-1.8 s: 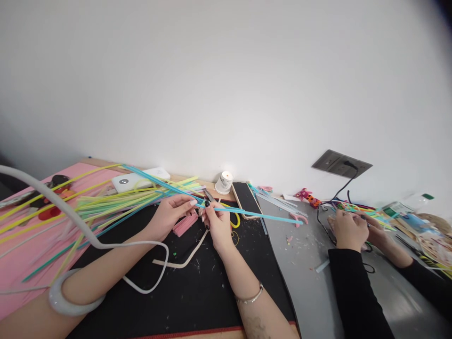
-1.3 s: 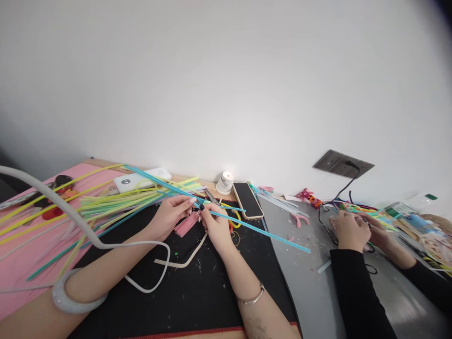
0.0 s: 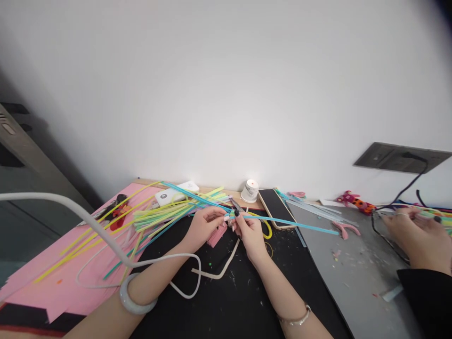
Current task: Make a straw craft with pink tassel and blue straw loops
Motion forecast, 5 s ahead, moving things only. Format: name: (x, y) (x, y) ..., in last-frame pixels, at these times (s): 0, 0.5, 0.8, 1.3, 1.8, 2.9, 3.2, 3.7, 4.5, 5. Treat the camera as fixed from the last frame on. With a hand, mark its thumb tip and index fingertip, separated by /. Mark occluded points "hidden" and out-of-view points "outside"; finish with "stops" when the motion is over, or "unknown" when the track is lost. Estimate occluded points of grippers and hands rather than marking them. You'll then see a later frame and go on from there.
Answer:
long blue straw strip: (281, 222) (280, 222) (282, 222) (268, 192) (272, 217) (267, 198) (268, 212) (271, 217) (266, 204) (242, 191)
left hand: (227, 218)/(226, 216) (228, 215)/(226, 219) (228, 219)/(225, 225) (231, 227)/(228, 235) (229, 219)/(229, 220) (230, 229)/(226, 237) (226, 218)/(227, 220) (226, 215)/(223, 223) (231, 223)/(223, 231) (232, 234)/(221, 243)
right hand: (236, 212)/(232, 225) (230, 215)/(229, 227) (234, 214)/(234, 228) (233, 218)/(235, 231) (232, 214)/(230, 224) (233, 218)/(236, 233) (237, 210)/(235, 226) (232, 214)/(228, 230) (235, 215)/(239, 233) (230, 221)/(237, 237)

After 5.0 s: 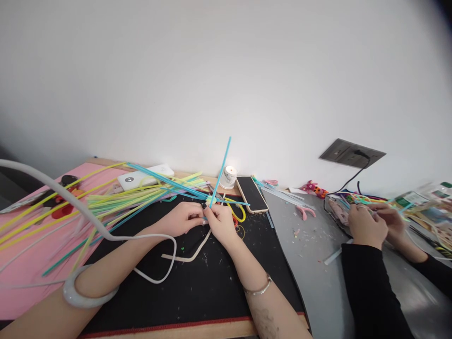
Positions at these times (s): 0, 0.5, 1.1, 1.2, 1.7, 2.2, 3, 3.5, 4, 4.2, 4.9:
long blue straw strip: (220, 176) (230, 182) (241, 194) (240, 193) (240, 193) (240, 191) (234, 184) (229, 183) (211, 176) (223, 181) (226, 184)
left hand: (207, 218)/(195, 228) (208, 213)/(199, 222) (202, 200)/(200, 206) (202, 201)/(200, 207) (201, 203)/(198, 211) (201, 206)/(198, 213) (204, 212)/(191, 222) (205, 213)/(196, 225) (199, 209)/(196, 218) (201, 210)/(197, 219) (202, 213)/(192, 219)
right hand: (206, 206)/(212, 221) (212, 199)/(213, 212) (206, 201)/(205, 214) (206, 201)/(205, 214) (207, 202)/(206, 215) (207, 202)/(206, 217) (208, 203)/(212, 217) (206, 205)/(210, 219) (206, 206)/(207, 213) (205, 207)/(203, 211) (203, 210)/(203, 213)

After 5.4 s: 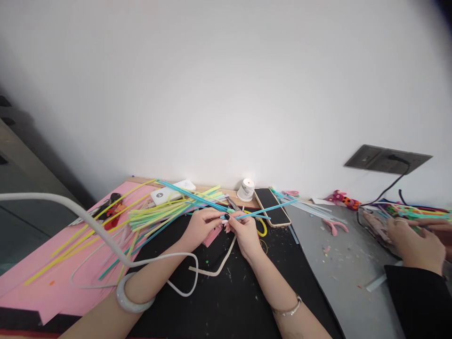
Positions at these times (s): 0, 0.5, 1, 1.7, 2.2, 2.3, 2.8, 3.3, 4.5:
long blue straw strip: (260, 211) (260, 211) (258, 208) (258, 226) (257, 217) (258, 216) (258, 216) (262, 219) (268, 227)
left hand: (223, 220)/(226, 219) (222, 218)/(222, 223) (222, 224)/(221, 233) (222, 208)/(222, 211) (221, 211)/(216, 207) (221, 211)/(217, 207) (222, 212)/(219, 208) (225, 218)/(221, 212) (226, 222)/(226, 215)
right hand: (227, 216)/(228, 221) (227, 215)/(229, 218) (231, 214)/(230, 219) (231, 215)/(225, 214) (237, 210)/(234, 212) (238, 209)/(236, 213) (236, 209)/(235, 212) (230, 215)/(231, 222) (231, 215)/(232, 227)

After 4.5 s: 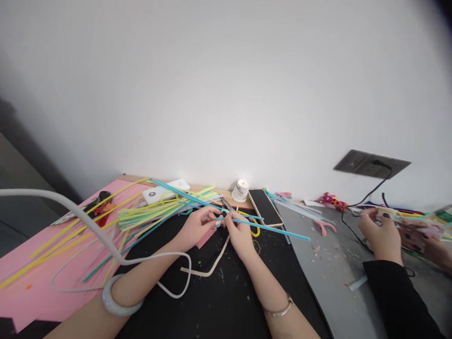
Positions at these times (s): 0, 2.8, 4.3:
right hand: (226, 215)/(226, 227) (235, 211)/(232, 223) (229, 213)/(229, 226)

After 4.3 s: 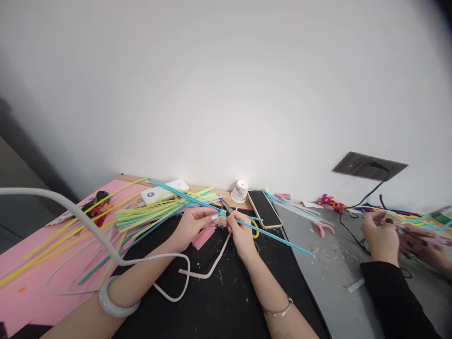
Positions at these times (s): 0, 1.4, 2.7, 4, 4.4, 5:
long blue straw strip: (263, 233) (251, 248) (255, 249) (251, 208) (232, 198) (237, 193)
pink hot glue gun: (413, 238) (413, 238) (413, 238) (413, 238) (413, 238) (338, 226)
left hand: (219, 216)/(218, 212) (216, 214)/(214, 209) (216, 213)/(215, 209) (219, 219)/(217, 217) (208, 209)/(206, 205) (210, 209)/(206, 206)
right hand: (228, 213)/(227, 227) (362, 204)/(342, 219) (227, 213)/(216, 213) (234, 207)/(231, 221) (269, 208)/(265, 207) unknown

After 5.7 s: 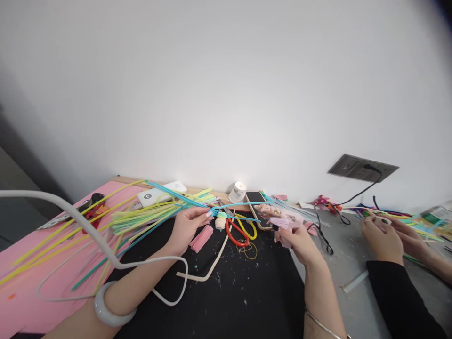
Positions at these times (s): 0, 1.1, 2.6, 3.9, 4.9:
long blue straw strip: (242, 204) (252, 210) (252, 211) (250, 205) (255, 214)
pink hot glue gun: (282, 219) (249, 223) stops
left hand: (213, 213)/(210, 210) (222, 220)/(218, 216) (222, 219)/(218, 216) (217, 216)/(214, 213) (219, 219)/(217, 216)
right hand: (275, 229)/(274, 227) (243, 234)/(241, 232) (243, 236)/(246, 244) stops

